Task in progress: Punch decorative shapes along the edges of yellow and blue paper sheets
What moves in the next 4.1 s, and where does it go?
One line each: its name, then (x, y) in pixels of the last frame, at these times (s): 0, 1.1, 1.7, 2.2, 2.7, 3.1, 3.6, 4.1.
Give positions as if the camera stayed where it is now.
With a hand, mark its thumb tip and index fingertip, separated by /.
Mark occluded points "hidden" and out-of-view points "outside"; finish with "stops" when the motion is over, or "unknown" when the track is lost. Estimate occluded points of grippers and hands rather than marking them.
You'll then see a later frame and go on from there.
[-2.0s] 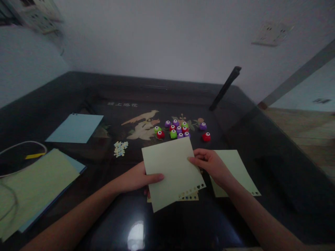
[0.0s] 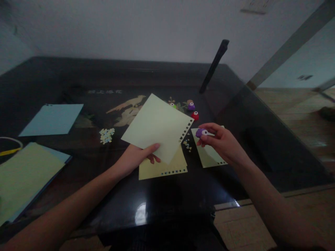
pale green paper sheet: (158, 127) (164, 127) (165, 127) (165, 127) (167, 128) stops
purple craft punch: (202, 133) (192, 135) (192, 137) (192, 138) (190, 141) stops
left hand: (161, 145)/(159, 146) (168, 145)/(166, 161) (168, 147)/(167, 162) (169, 147)/(168, 161) (171, 150)/(169, 164) (171, 151)/(168, 166) stops
right hand: (198, 137)/(199, 129) (194, 141)/(191, 139) (192, 145)/(189, 140) (191, 147)/(190, 141) (187, 151)/(188, 145) stops

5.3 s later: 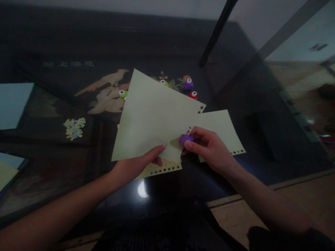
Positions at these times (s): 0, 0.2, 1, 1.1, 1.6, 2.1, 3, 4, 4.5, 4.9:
pale green paper sheet: (157, 119) (156, 119) (156, 119) (157, 120) (158, 121) (156, 120) (156, 120) (149, 116) (155, 123) (162, 125)
purple craft punch: (185, 140) (185, 140) (186, 137) (187, 137) (188, 135) (190, 135) (194, 131) (204, 121) (202, 89) (200, 90)
left hand: (163, 147)/(156, 167) (163, 147)/(156, 166) (164, 149)/(159, 167) (162, 149)/(158, 168) (162, 149)/(157, 167) (160, 143)/(160, 165) (158, 140)/(159, 162) (153, 137)/(154, 154) (155, 141)/(155, 160) (157, 144)/(149, 164)
right hand: (182, 145)/(184, 141) (181, 145)/(183, 141) (184, 142)/(185, 138) (185, 142)/(186, 139) (185, 139)/(186, 137) (188, 140)/(186, 132) (194, 130)/(186, 125) (198, 125)/(195, 115) (197, 93)/(198, 89) (200, 91)/(199, 84)

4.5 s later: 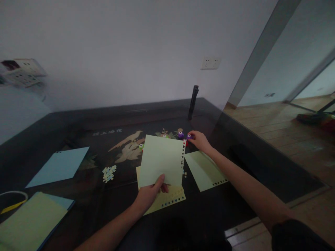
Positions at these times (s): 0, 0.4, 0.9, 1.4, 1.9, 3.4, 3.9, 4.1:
pale green paper sheet: (162, 162) (167, 163) (172, 163) (174, 165) (181, 159) (208, 167) stops
left hand: (164, 175)/(164, 193) (165, 176)/(160, 194) (165, 173)/(164, 176) (154, 160)/(154, 162) (160, 152)/(160, 156) (184, 159)/(185, 153) stops
right hand: (188, 139)/(188, 136) (189, 138)/(187, 134) (185, 153)/(186, 152) (188, 159)/(189, 156) (195, 153)/(197, 152) (221, 164)/(220, 160) (222, 164)/(220, 160) (223, 161)/(221, 158)

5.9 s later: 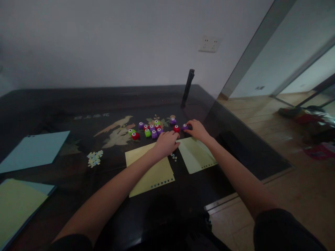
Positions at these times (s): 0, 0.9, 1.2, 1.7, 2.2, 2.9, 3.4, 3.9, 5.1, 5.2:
yellow paper sheet: (151, 172) (151, 172) (151, 172) (151, 172) (151, 172) (149, 166) (147, 161) (147, 147) (184, 125) (183, 126)
left hand: (179, 143)/(179, 139) (185, 176)/(187, 174) (185, 179)/(188, 177) (190, 190)/(193, 177) (137, 155)/(140, 148) (135, 167)/(135, 151) (132, 158)/(130, 150) (134, 153)/(134, 155) (153, 133)/(151, 129) (155, 136)/(152, 130)
right hand: (185, 130)/(185, 127) (214, 151)/(212, 149) (213, 160)/(210, 151) (212, 165)/(211, 155) (175, 148)/(172, 143) (159, 155)/(159, 147) (160, 148)/(162, 148) (159, 147)/(158, 145) (189, 133)/(190, 134) (189, 133)/(189, 134)

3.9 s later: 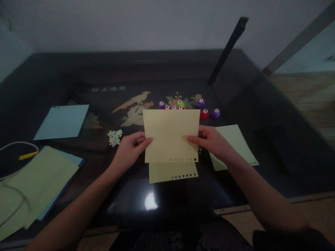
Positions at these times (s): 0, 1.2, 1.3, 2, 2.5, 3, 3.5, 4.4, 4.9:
yellow paper sheet: (172, 136) (223, 113) (222, 114) (217, 115) (216, 115) (217, 115) (222, 112) (232, 105) (232, 105)
green craft punch: (169, 116) (169, 116) (169, 116) (169, 116) (169, 116) (169, 116) (178, 113) (201, 142) (202, 140)
left hand: (155, 140)/(155, 141) (176, 117)/(174, 111) (177, 120)/(175, 112) (176, 124)/(175, 116) (170, 116)/(169, 109) (169, 119)/(168, 111) (181, 119)/(180, 109) (206, 147)/(201, 139) (207, 147)/(201, 140)
right hand: (185, 137)/(182, 134) (226, 123)/(225, 124) (225, 123)/(225, 124) (222, 124)/(222, 125) (222, 125)/(221, 125) (222, 124)/(222, 124) (227, 124)/(225, 124) (232, 124)/(233, 122) (230, 127)/(232, 125)

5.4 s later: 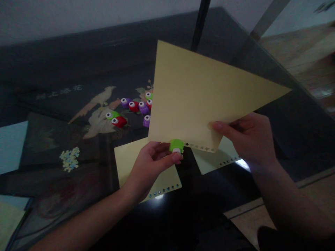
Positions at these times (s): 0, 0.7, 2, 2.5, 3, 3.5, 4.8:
yellow paper sheet: (202, 100) (195, 108) (197, 106) (198, 106) stops
left hand: (183, 153)/(173, 148) (183, 153)/(179, 151) (183, 153)/(179, 149) (182, 152)/(176, 149) (181, 152)/(178, 147) (181, 152)/(178, 150) (181, 151)/(177, 150)

